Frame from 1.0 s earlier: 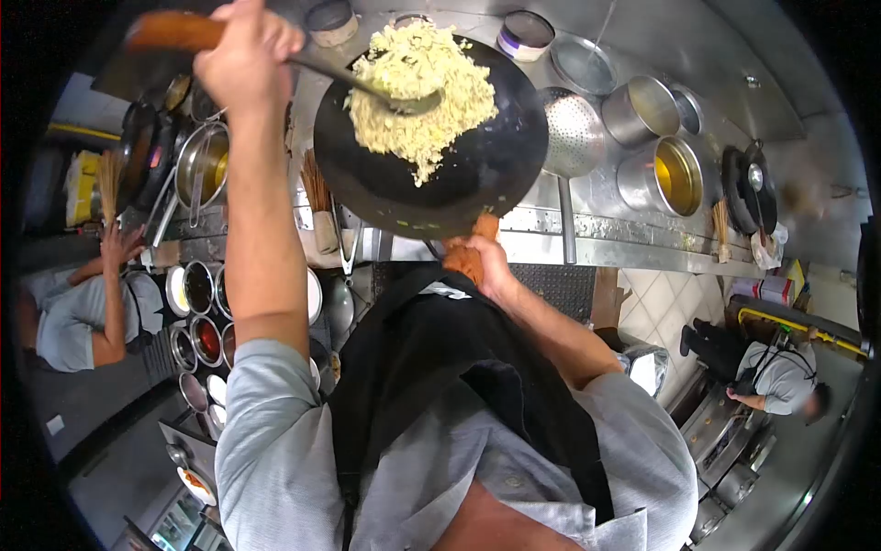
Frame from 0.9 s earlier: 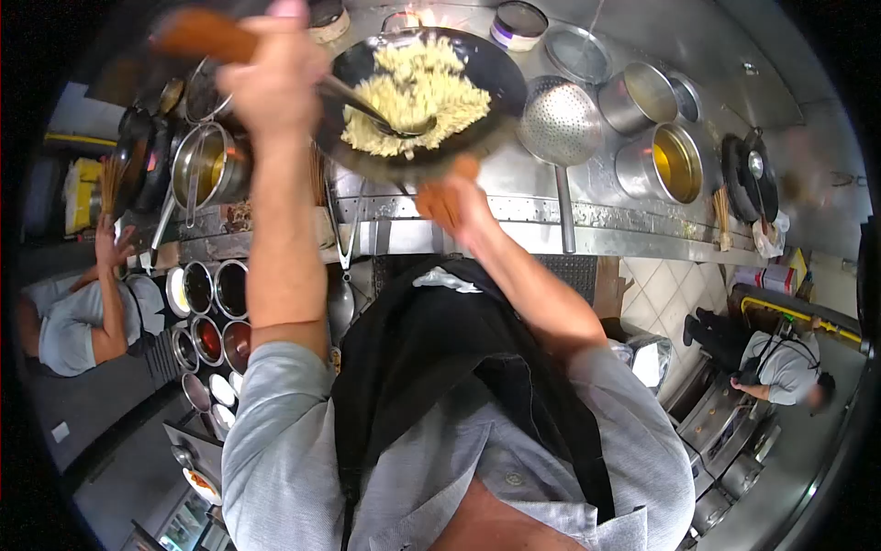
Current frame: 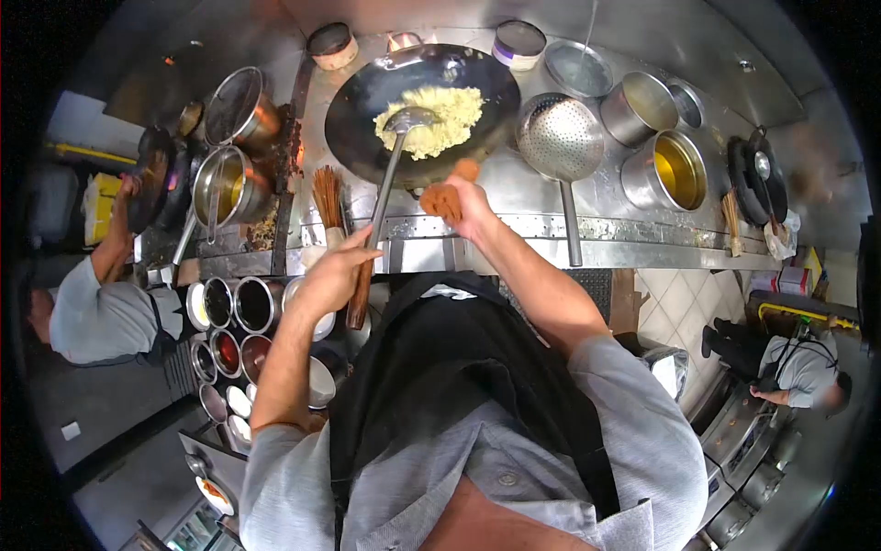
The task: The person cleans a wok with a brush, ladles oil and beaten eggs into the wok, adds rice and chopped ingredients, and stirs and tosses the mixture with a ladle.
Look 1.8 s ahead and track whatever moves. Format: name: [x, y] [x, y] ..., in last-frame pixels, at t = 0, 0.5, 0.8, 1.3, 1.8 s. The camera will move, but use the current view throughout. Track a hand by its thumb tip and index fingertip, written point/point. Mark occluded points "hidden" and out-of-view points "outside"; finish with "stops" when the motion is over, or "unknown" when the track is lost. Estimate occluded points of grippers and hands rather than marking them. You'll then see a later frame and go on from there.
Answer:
black wok: [423, 116] [425, 124] [426, 154] stops
metal ladle with wooden handle: [385, 190] [350, 218] [358, 188] [347, 199] [370, 204]
orange cloth: [442, 200] [458, 210] [472, 270] [474, 272] [476, 265]
left hand: [361, 259]/[377, 240] [304, 301]/[306, 259] [337, 270]/[331, 233] [329, 288]/[322, 249] [355, 293]/[346, 254]
right hand: [446, 185]/[443, 188] [459, 186]/[450, 191] [464, 245]/[451, 241] [469, 244]/[457, 241] [472, 240]/[459, 239]

